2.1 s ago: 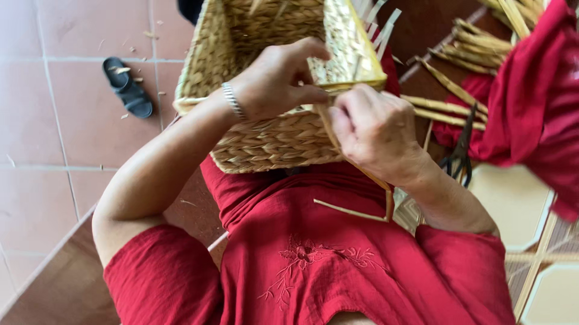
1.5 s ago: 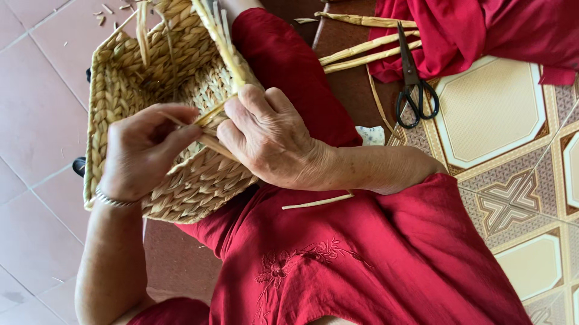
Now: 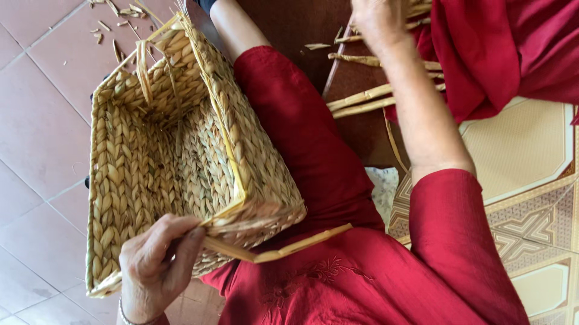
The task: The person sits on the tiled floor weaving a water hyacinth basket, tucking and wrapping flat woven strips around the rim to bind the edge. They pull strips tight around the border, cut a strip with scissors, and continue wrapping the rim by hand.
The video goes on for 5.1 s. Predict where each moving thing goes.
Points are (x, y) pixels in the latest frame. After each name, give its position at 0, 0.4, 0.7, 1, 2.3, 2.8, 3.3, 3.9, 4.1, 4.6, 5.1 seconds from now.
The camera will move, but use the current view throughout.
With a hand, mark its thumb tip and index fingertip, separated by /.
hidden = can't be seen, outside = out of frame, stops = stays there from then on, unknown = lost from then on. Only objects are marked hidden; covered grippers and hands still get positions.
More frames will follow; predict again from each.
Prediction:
woven water hyacinth basket: (185, 158) (184, 154) (175, 175) (159, 222) (164, 222) (165, 229) (167, 228) (170, 228) (174, 228) (186, 217) (170, 246)
thin twisted hyacinth strip: (267, 255) (275, 250) (275, 254) (256, 267) (290, 235) (276, 216) (259, 211) (304, 220) (289, 217) (294, 207) (316, 196)
long thick hyacinth strip: hidden hidden (291, 65) (318, 121) (294, 196) (258, 192) (330, 180) (296, 190) (347, 191) (311, 167) (285, 162)
left hand: (199, 227)/(196, 223) (207, 221)/(202, 216) (203, 216)/(189, 204) (189, 240)/(173, 244) (228, 210)/(211, 197) (246, 221)/(230, 212) (240, 218)/(227, 212) (230, 198)/(219, 201) (229, 192)/(220, 189) (234, 183)/(232, 180) (192, 212)/(185, 207)

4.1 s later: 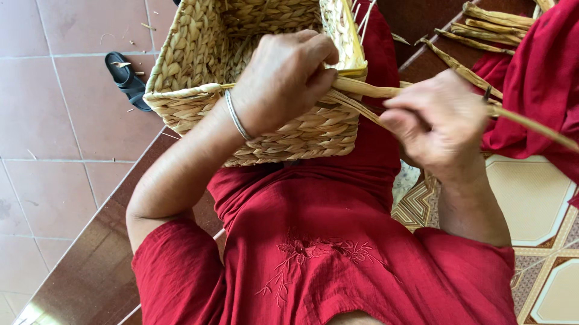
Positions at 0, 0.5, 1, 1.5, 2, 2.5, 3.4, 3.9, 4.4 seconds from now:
thin twisted hyacinth strip: (375, 117) (375, 118) (417, 104) (413, 58) (369, 31) (378, 27) (435, 29) (472, 67) (476, 71)
long thick hyacinth strip: (461, 102) (420, 81) (421, 49) stops
left hand: (330, 69)/(329, 57) (332, 69)/(330, 67) (312, 50)/(306, 43) (304, 36)/(302, 34) (343, 78)/(362, 72) (346, 83)/(362, 75) (351, 83)/(366, 75) (349, 80)/(365, 73) (349, 73)/(363, 67)
right hand: (378, 112)/(396, 98) (381, 121)/(385, 110) (408, 103)/(398, 95) (400, 69)/(398, 66) (358, 82)/(362, 75) (363, 90)/(356, 88) (357, 90)/(360, 93) (348, 103)/(356, 88) (357, 92)/(362, 87)

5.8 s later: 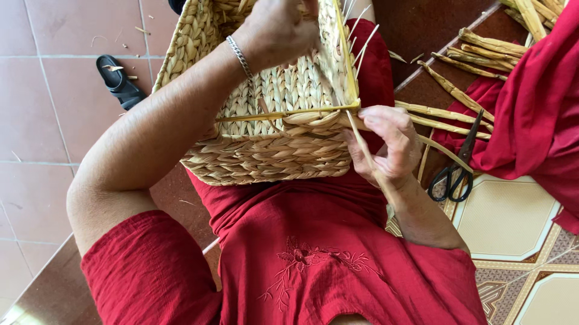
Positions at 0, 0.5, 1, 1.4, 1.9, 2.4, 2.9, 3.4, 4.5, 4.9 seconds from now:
thin twisted hyacinth strip: (353, 122) (329, 110) (285, 57) (396, 61) (338, 86) (285, 57) (291, 59) (308, 61) (423, 83) (429, 83)
left hand: (307, 22)/(315, 29) (309, 33)/(309, 39) outside (326, 79)/(333, 76) (336, 91)/(330, 90) (343, 95)/(335, 100) (343, 98)/(340, 101) (334, 79)/(329, 67) (304, 128)/(306, 116) (299, 94)/(304, 75)
right hand: (344, 130)/(370, 119) (371, 111)/(362, 102) (340, 80)/(332, 70) (351, 91)/(346, 84) (349, 87)/(348, 81) (354, 95)/(350, 82) (350, 101)/(351, 90) (363, 78)/(363, 83) (499, 38)/(492, 50) (513, 50)/(511, 58)

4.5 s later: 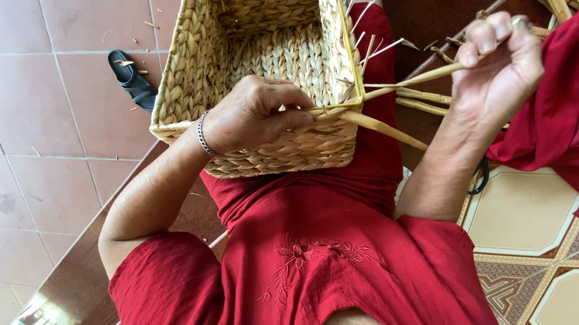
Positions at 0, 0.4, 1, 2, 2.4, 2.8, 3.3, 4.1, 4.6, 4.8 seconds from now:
woven water hyacinth basket: (262, 86) (262, 82) (258, 83) (256, 83) (256, 83) (256, 84) (251, 98) (258, 110) (257, 120) (260, 117)
black scissors: (479, 173) (479, 173) (479, 173) (479, 173) (479, 173) (479, 173) (479, 173) (479, 173) (458, 196) (471, 223)
thin twisted hyacinth strip: (434, 74) (441, 74) (427, 74) (372, 87) (373, 89) stops
long thick hyacinth strip: (394, 133) (394, 133) (381, 120) (377, 121) (373, 121) (393, 133) (378, 119) (342, 134) stops
left hand: (311, 121)/(313, 108) (305, 86)/(310, 66) (271, 129)/(277, 120) (346, 77)/(340, 78) (347, 67)/(338, 66) (348, 103)/(338, 98) (285, 111)/(271, 54) (266, 145)/(264, 145) (296, 157)/(290, 159) (291, 149)/(282, 153)
right hand: (517, 25)/(509, 38) (532, 38)/(529, 46) (369, 91)/(380, 66) (360, 90)/(360, 85) (360, 95)/(361, 87) (357, 93)/(363, 86) (363, 127)/(380, 102) (498, 188)/(498, 187) (465, 171)/(485, 160) (512, 175)/(531, 160)

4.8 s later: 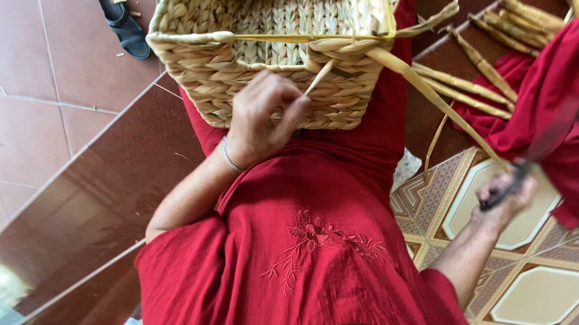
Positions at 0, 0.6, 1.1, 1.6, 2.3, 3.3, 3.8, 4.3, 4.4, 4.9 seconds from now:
woven water hyacinth basket: (276, 50) (279, 48) (275, 47) (277, 48) (277, 48) (285, 47) (270, 48) (257, 44) stops
black scissors: (525, 167) (396, 113) (389, 80) (385, 76) (384, 74) (342, 101) (346, 89) (460, 108) (417, 165) (397, 160)
left hand: (305, 95)/(294, 97) (303, 70)/(296, 74) (313, 78)/(306, 82) (310, 77)/(305, 82) (309, 86)/(307, 95) outside (365, 10)/outside unknown
right hand: (511, 167)/(531, 154) (411, 126)/(434, 85) (400, 89)/(420, 53) (401, 92)/(416, 49) (394, 93)/(417, 44) (422, 139)/(449, 67) (399, 123)/(430, 52) (501, 138)/(532, 94) (459, 157)/(492, 116) (414, 162)/(432, 147)

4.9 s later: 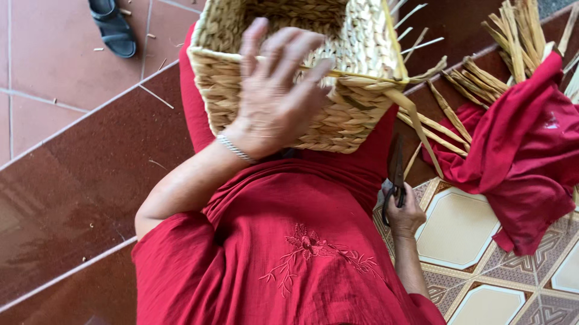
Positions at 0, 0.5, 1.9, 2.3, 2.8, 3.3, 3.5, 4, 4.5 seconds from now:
woven water hyacinth basket: (299, 68) (283, 61) (321, 38) (311, 35) (304, 35) (290, 34) (295, 35) (301, 35) (290, 30)
thin twisted hyacinth strip: (428, 74) (428, 74) (428, 74) (428, 74) (208, 74) (285, 73) (294, 101) (241, 101) (239, 98)
long thick hyacinth strip: (419, 128) (419, 128) (419, 128) (188, 163) (188, 173) (239, 84) (230, 7) outside (288, 61)
left hand: (317, 85)/(322, 57) (348, 57)/(318, 58) outside/(193, 9) (208, 65)/(190, 36) (218, 68)/(212, 48) (219, 69)/(214, 49) (226, 50)/(219, 35) (229, 47)/(223, 21) (222, 40)/(219, 25)
right hand: (389, 186)/(405, 174) (380, 188)/(396, 173) (400, 47)/(422, 39) (410, 58)/(432, 31) (257, 71)/(243, 62) (350, 105)/(346, 107) (342, 135)/(344, 133) (289, 80)/(286, 65) (228, 54)/(212, 30)

